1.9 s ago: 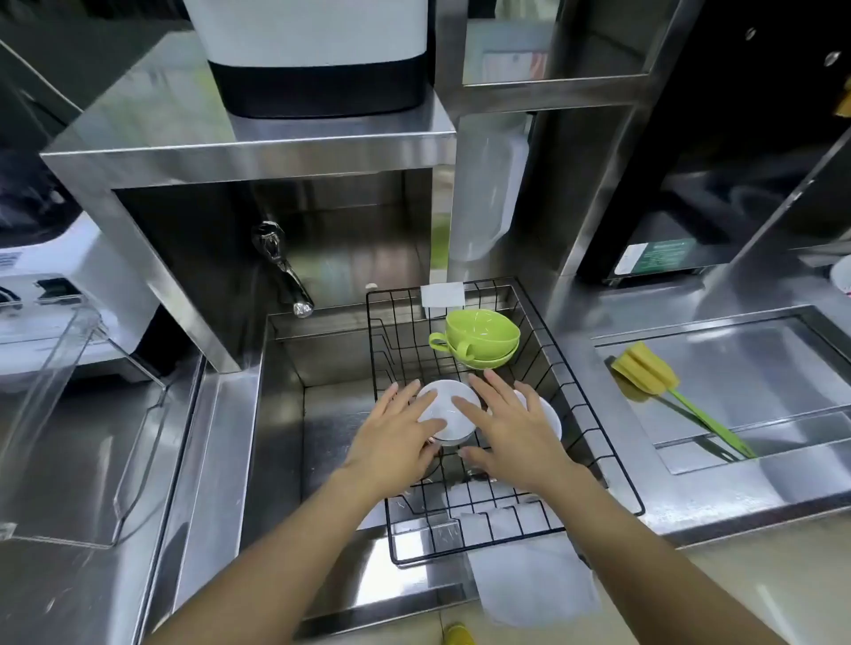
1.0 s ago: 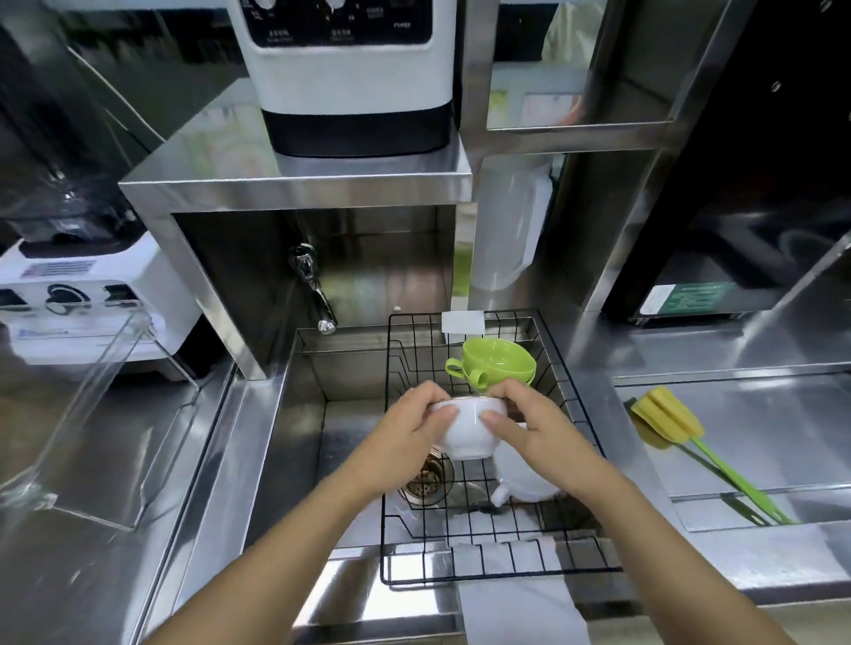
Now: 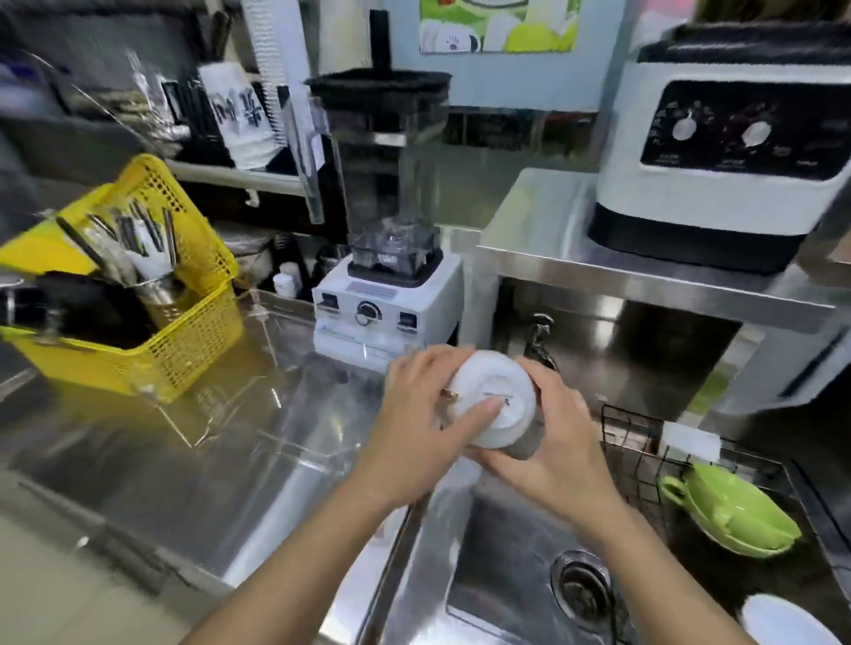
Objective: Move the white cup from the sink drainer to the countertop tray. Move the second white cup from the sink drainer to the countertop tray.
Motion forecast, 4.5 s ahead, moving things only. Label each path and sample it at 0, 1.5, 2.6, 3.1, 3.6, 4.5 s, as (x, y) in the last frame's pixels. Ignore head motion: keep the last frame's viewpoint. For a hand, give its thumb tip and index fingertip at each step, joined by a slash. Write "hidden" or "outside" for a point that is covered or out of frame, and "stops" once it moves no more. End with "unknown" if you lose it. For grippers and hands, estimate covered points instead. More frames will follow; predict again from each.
white cup with black logo: (489, 399) (276, 314) hidden hidden hidden (274, 327)
plain white cup: outside outside outside outside outside (390, 366)
left hand: (503, 403)/(491, 351) (287, 303)/(273, 278) (788, 609)/(757, 545) outside (776, 599)/(761, 613) (389, 276)/(419, 316)
right hand: (461, 448)/(503, 356) (258, 323)/(313, 288) (771, 604)/(801, 539) outside (795, 619)/(796, 609) (388, 427)/(401, 316)

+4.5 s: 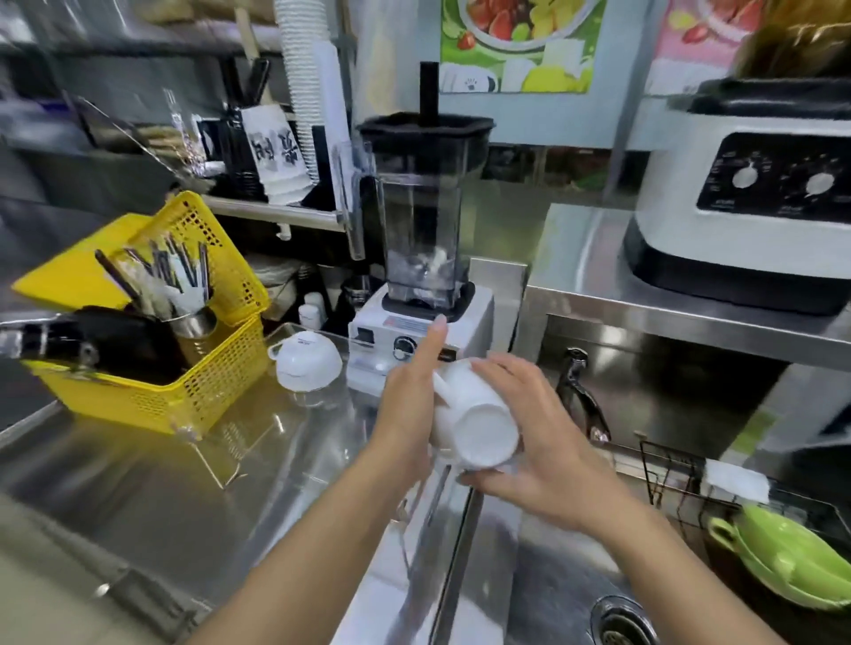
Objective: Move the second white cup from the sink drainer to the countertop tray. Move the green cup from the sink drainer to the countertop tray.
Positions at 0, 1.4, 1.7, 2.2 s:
plain white cup: (473, 418) (415, 397) (415, 397) hidden
left hand: (459, 320)/(475, 357) (436, 340)/(426, 318) (595, 378)/(576, 349) (785, 538)/(789, 497)
right hand: (453, 475)/(466, 360) (413, 391)/(461, 335) (571, 426)/(605, 365) (793, 560)/(825, 502)

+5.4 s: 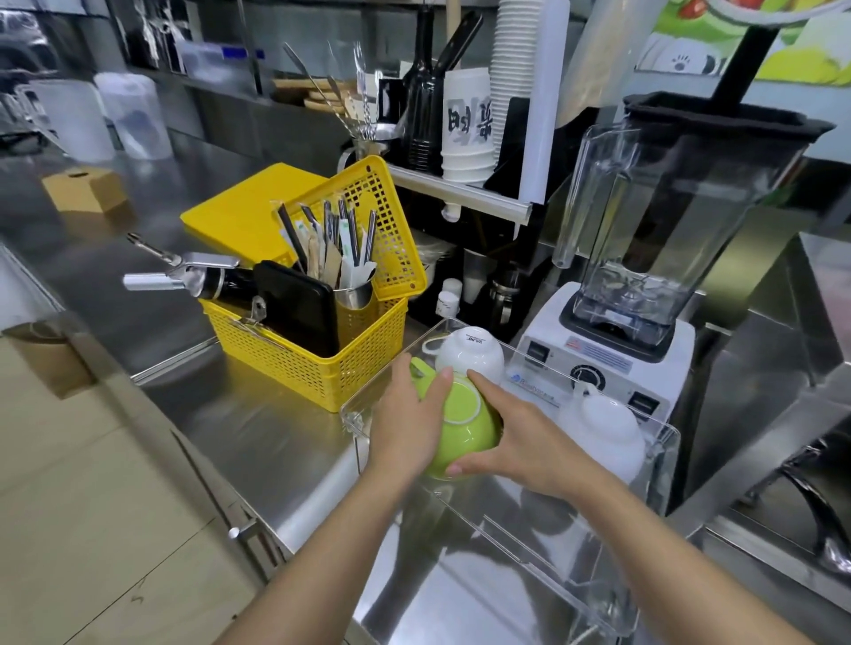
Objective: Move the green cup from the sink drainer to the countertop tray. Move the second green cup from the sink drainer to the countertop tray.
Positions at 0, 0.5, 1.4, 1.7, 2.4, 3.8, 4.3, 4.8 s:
green cup: (455, 422) (451, 422) (429, 414) stops
green cup: outside outside outside outside outside (748, 549) (575, 497) (562, 504)
left hand: (448, 363)/(413, 342) (447, 368)/(420, 361) outside outside outside (759, 448)/(729, 456) (635, 426)/(590, 447) (606, 426)/(567, 457)
right hand: (441, 470)/(460, 362) (442, 467)/(465, 367) outside outside outside (779, 591)/(790, 472) (555, 581)/(597, 461) (546, 578)/(597, 484)

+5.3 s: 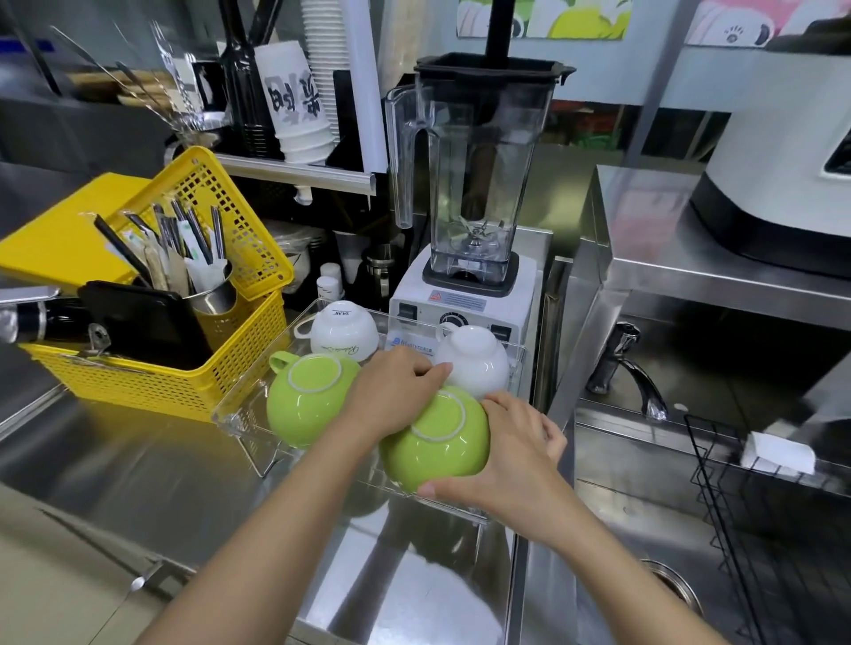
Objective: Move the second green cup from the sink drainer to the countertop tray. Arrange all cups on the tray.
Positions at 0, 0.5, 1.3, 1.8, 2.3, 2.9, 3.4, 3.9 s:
plain white cup: (472, 360) (472, 360) (468, 357) (465, 355) (469, 351) (464, 353) (467, 334) (457, 343)
left hand: (448, 360)/(406, 388) (426, 346)/(423, 372) (438, 331)/(443, 309) (445, 329)/(459, 331) (474, 337)/(457, 322) (472, 339)/(461, 312) (483, 354)/(486, 314) (456, 376)/(480, 312)
right hand: (422, 496)/(460, 400) (457, 432)/(481, 368) (459, 365)/(486, 336) (426, 367)/(473, 347) (432, 365)/(481, 340) (439, 363)/(484, 321) (428, 362)/(478, 303) (438, 375)/(464, 308)

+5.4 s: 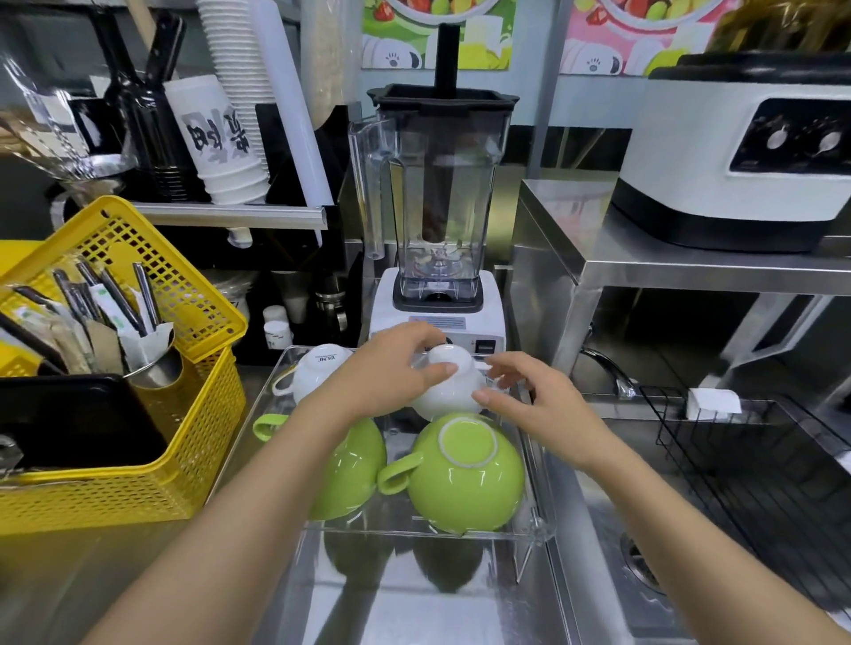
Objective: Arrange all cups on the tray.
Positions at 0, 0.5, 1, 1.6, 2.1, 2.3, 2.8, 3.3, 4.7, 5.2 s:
green cup: (332, 465) (332, 465) (332, 465) (332, 465) (332, 465) (332, 465) (332, 465) (332, 465) (312, 472) (312, 466)
green cup: (464, 472) (465, 476) (476, 474) (468, 481) (476, 479) (497, 479) (495, 482) (447, 483) (424, 512) (424, 512)
left hand: (454, 361)/(449, 335) (491, 431)/(444, 425) (492, 406)/(436, 444) (486, 413)/(424, 448) (504, 443)/(505, 399) (486, 517)/(505, 399) (511, 515)/(467, 420) (478, 510)/(422, 420) (317, 405)/(269, 451) (307, 408)/(258, 467)
right hand: (470, 393)/(476, 361) (473, 527)/(451, 400) (514, 517)/(469, 407) (420, 547)/(502, 408) (479, 532)/(491, 401) (516, 528)/(496, 399) (541, 472)/(483, 414) (494, 464)/(467, 447) (319, 500)/(317, 405) (328, 503)/(324, 420)

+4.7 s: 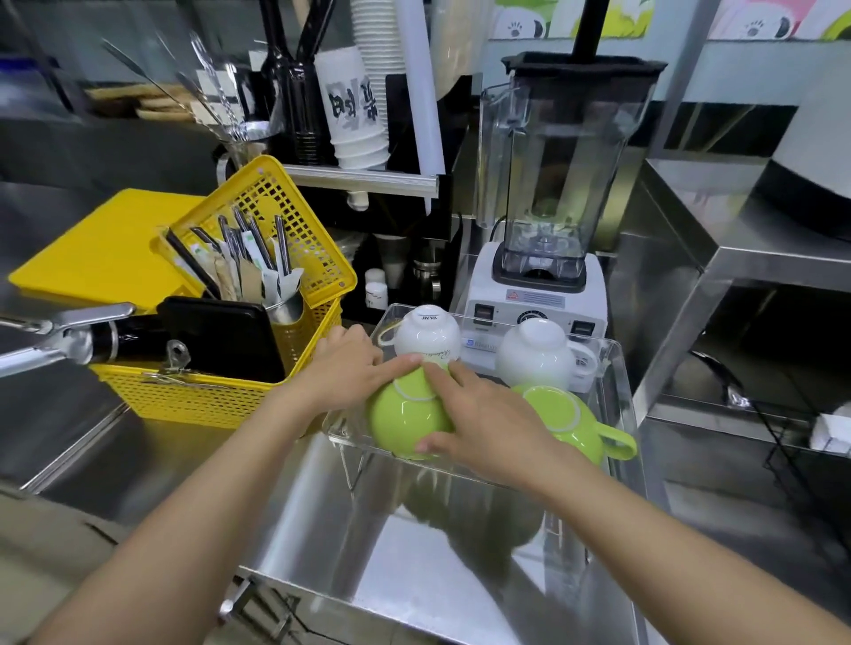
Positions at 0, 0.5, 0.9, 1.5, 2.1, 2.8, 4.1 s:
left hand: (418, 356)/(373, 389) (410, 358)/(363, 401) (413, 371)/(399, 414) (415, 447)/(423, 335) (431, 427)/(415, 337) (393, 327)/(389, 330) (439, 355)/(418, 304)
right hand: (414, 438)/(419, 356) (421, 442)/(423, 371) (382, 463)/(412, 367) (449, 435)/(388, 372) (457, 419)/(391, 371) (416, 346)/(437, 330) (440, 359)/(413, 301)

